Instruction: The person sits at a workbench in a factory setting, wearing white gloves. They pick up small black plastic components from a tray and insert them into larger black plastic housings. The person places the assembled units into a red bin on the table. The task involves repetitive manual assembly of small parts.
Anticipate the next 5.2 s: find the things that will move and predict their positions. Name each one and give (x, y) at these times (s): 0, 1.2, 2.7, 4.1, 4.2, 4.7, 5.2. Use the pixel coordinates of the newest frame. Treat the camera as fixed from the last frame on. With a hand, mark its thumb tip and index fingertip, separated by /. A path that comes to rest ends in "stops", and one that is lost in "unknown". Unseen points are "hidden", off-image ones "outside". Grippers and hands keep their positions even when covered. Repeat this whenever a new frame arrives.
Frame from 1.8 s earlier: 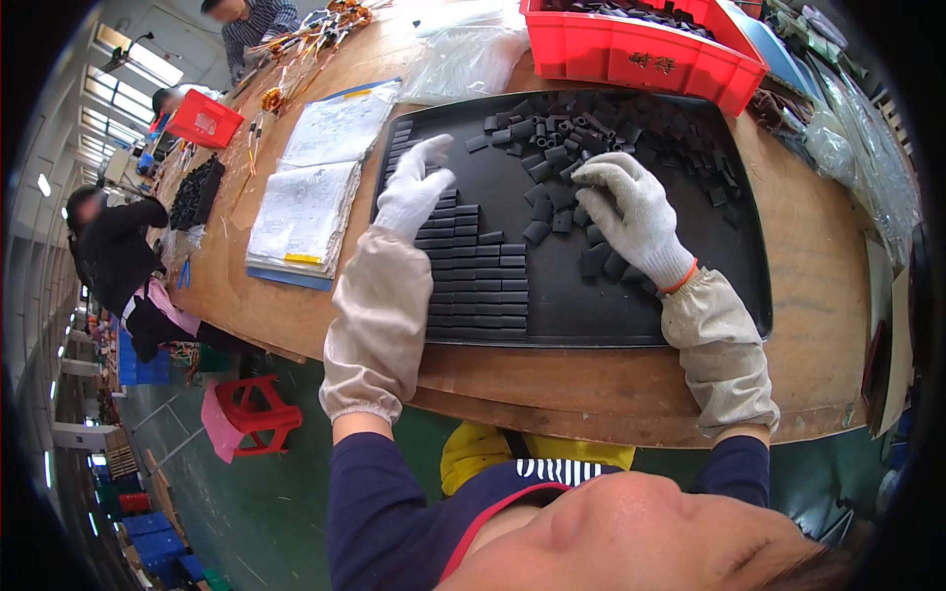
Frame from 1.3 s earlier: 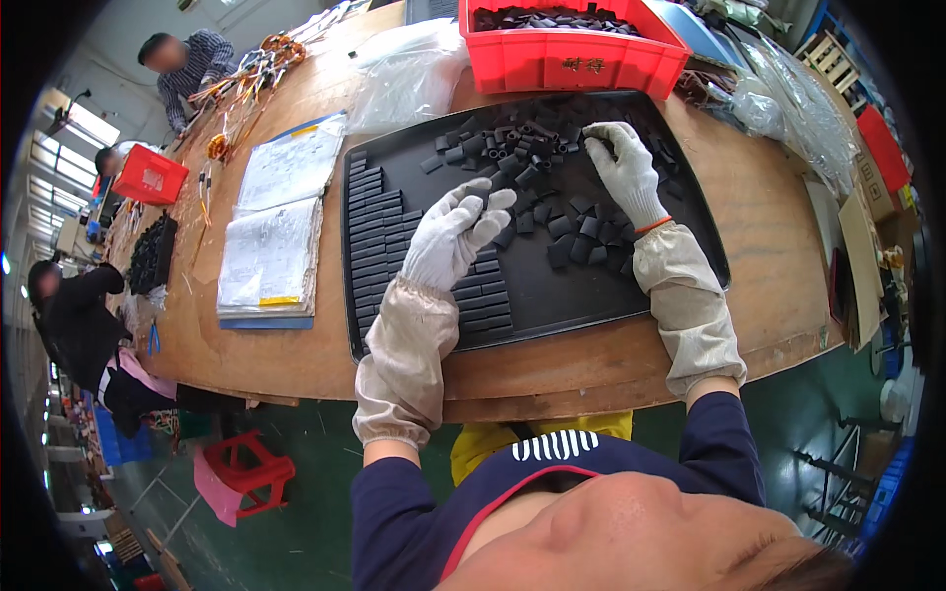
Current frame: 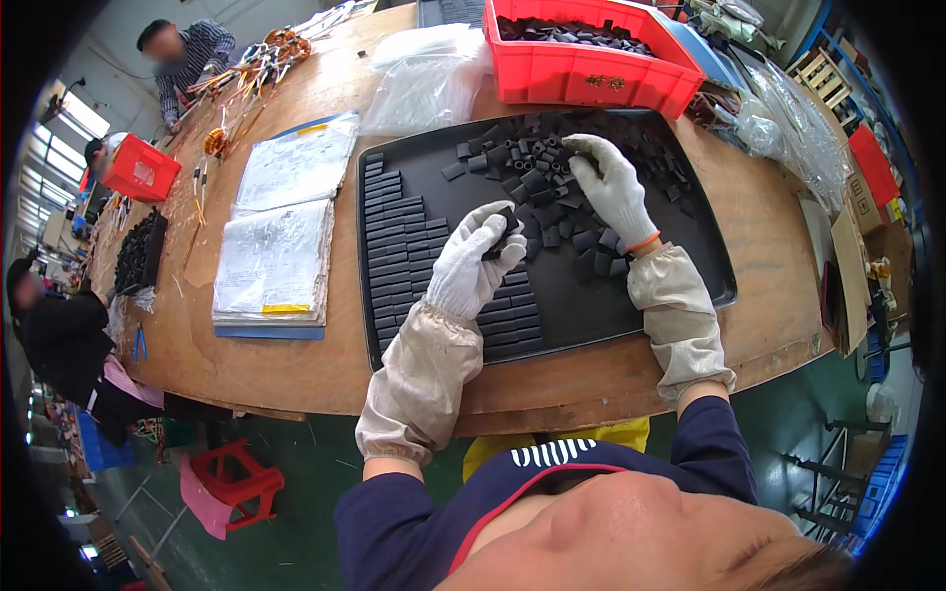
black plastic housing: hidden hidden hidden (467, 234) (468, 234) (506, 254) (511, 238)
left hand: (491, 219)/(505, 205) (510, 228)/(512, 221) (514, 255)/(505, 237) (435, 204)/(474, 203) (436, 203)/(474, 202) (495, 225)/(521, 212) (516, 233)/(527, 228)
right hand: (573, 162)/(570, 144) (547, 215)/(535, 201) (535, 224)/(539, 214) (523, 253)/(509, 237) (521, 248)/(510, 230) (521, 251)/(517, 223) (533, 238)/(519, 226)

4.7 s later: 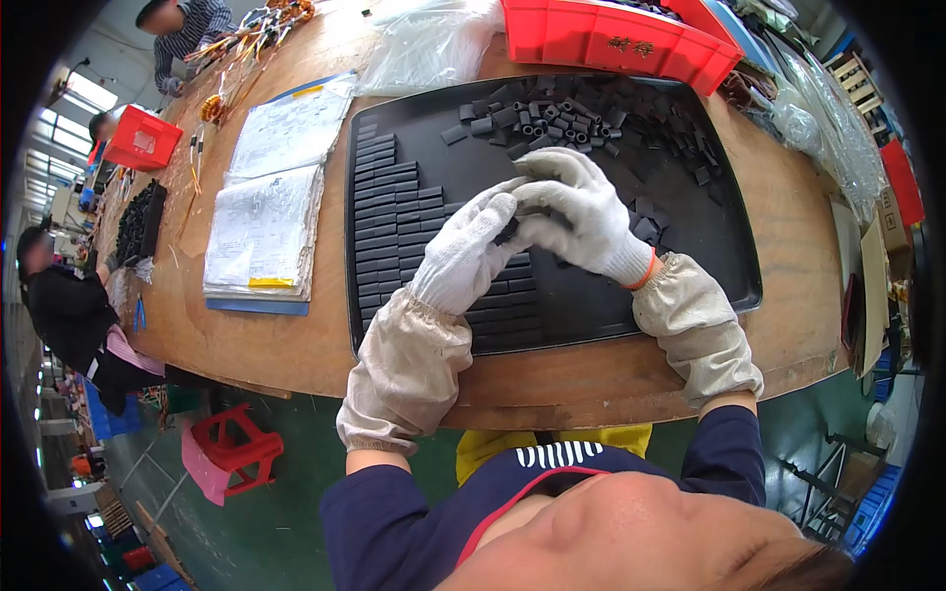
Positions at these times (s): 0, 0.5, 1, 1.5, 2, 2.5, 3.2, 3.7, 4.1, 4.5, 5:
black plastic housing: (506, 230) (513, 213) (519, 196) (529, 199) (536, 208) (529, 203) hidden hidden hidden hidden hidden
black plastic housing: hidden hidden hidden hidden hidden hidden hidden hidden (461, 181) (482, 187) (513, 208)
left hand: (494, 197)/(527, 183) (519, 208)/(533, 202) (502, 199)/(515, 195) (521, 210)/(518, 197) (530, 220)/(528, 208) (525, 214)/(526, 205) (482, 220)/(478, 200) (474, 206)/(478, 174) (473, 196)/(467, 152) (485, 199)/(496, 180) (514, 222)/(514, 194)
right hand: (524, 228)/(520, 196) (539, 213)/(523, 200) (612, 151)/(616, 133) (550, 196)/(530, 182) (549, 197)/(537, 176) (546, 202)/(533, 182) (560, 179)/(541, 161) (607, 128)/(600, 108) (608, 149)/(605, 134) (605, 159)/(608, 145) (536, 214)/(517, 194)

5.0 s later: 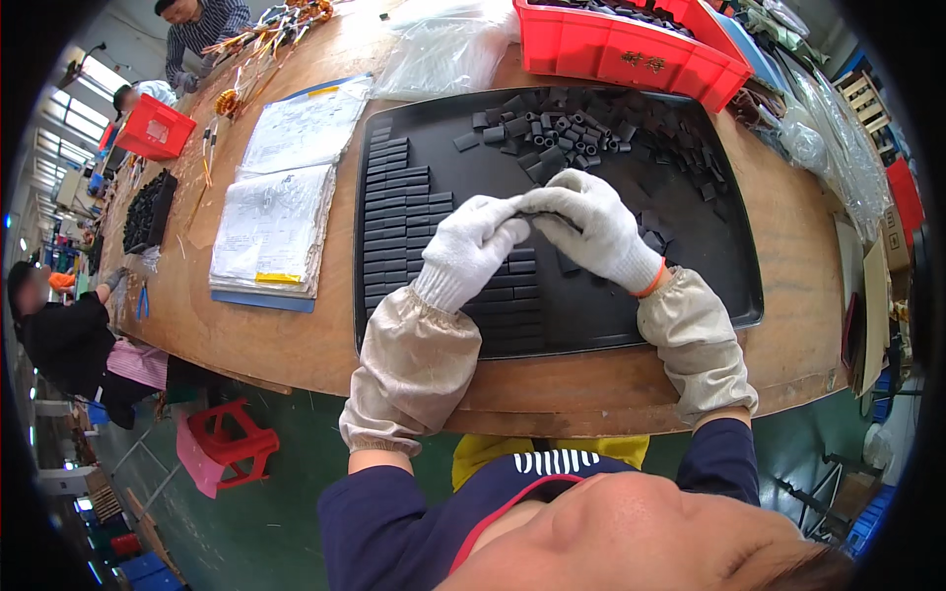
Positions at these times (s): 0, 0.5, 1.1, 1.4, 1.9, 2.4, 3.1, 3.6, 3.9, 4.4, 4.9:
black plastic housing: (522, 216) (529, 208) (536, 210) (532, 214) (423, 127) hidden hidden hidden hidden hidden hidden
left hand: (521, 230)/(523, 202) (525, 228)/(521, 203) (529, 230)/(529, 212) (526, 224)/(529, 213) (422, 140)/(420, 122) (384, 132)/(397, 123) (377, 115)/(356, 119) (373, 123)/(375, 117) (371, 125)/(373, 120) (557, 211)/(555, 189) (609, 268)/(610, 209)
right hand: (544, 223)/(526, 202) (545, 219)/(541, 193) (545, 214)/(546, 199) (546, 225)/(541, 209) (537, 232)/(530, 208) (527, 249)/(520, 232) (519, 254)/(512, 236) (522, 254)/(515, 235) (522, 253)/(515, 236) (627, 126)/(623, 114) (614, 132)/(611, 120)

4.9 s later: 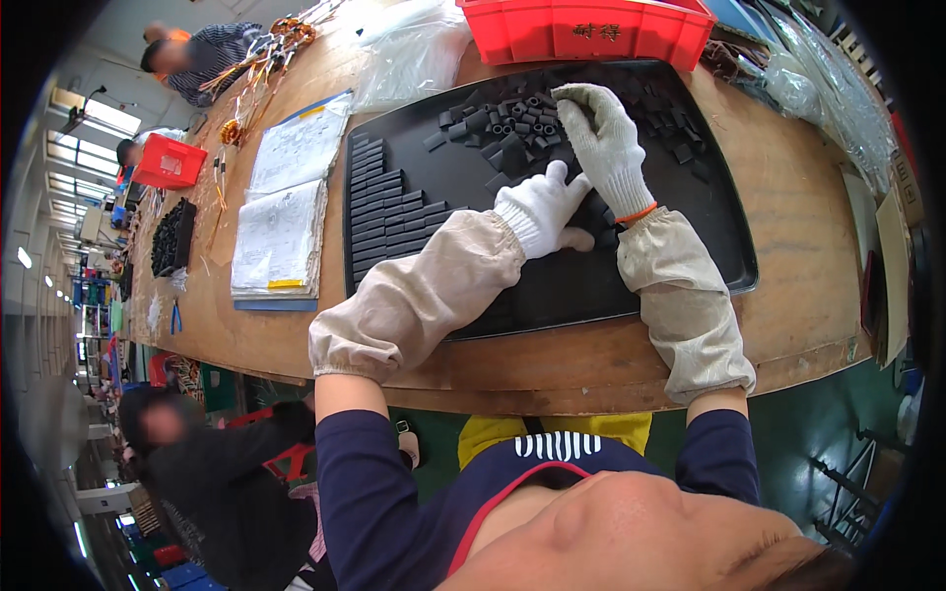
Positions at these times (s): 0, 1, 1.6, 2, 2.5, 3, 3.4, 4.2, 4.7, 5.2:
black plastic housing: hidden (508, 175) (490, 174) (492, 181) (489, 195) (486, 184) (509, 164) (500, 176) stops
left hand: (584, 243)/(582, 184) (518, 180)/(536, 167) (504, 182)/(516, 170) (512, 181)/(522, 174) (475, 162)/(502, 155) (470, 163)/(492, 153) (478, 163)/(497, 152) (482, 178)/(500, 172) (488, 171)/(503, 177) (496, 178)/(499, 177)
right hand: (564, 106)/(559, 95) (578, 127)/(582, 112) (524, 168)/(503, 133) (520, 175)/(498, 161) (519, 183)/(510, 170) (512, 179)/(501, 168) (524, 166)/(516, 149) (515, 169)/(502, 164) (518, 169)/(510, 151) (518, 164)/(512, 158)

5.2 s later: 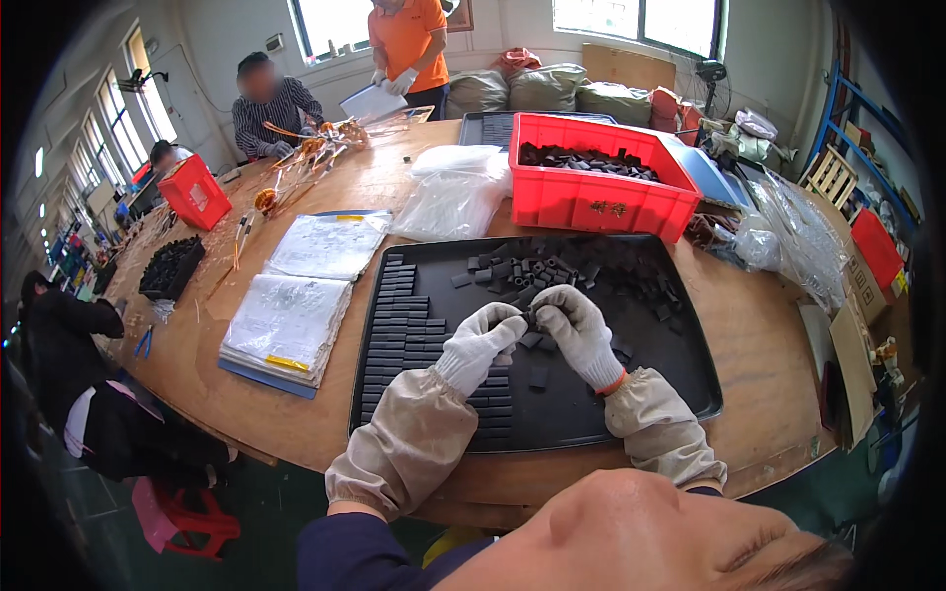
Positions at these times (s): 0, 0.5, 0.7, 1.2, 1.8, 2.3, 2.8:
left hand: (519, 320)/(519, 320) (528, 324)/(527, 322) (521, 320)/(525, 319) (506, 315)/(506, 300) (432, 318)/(427, 308) (458, 309)/(457, 278) (495, 316)/(513, 299)
right hand: (541, 310)/(535, 305) (535, 314)/(535, 301) (536, 320)/(535, 308) (534, 325)/(534, 310) (537, 315)/(535, 299) (595, 266)/(595, 252) (591, 293)/(594, 278)

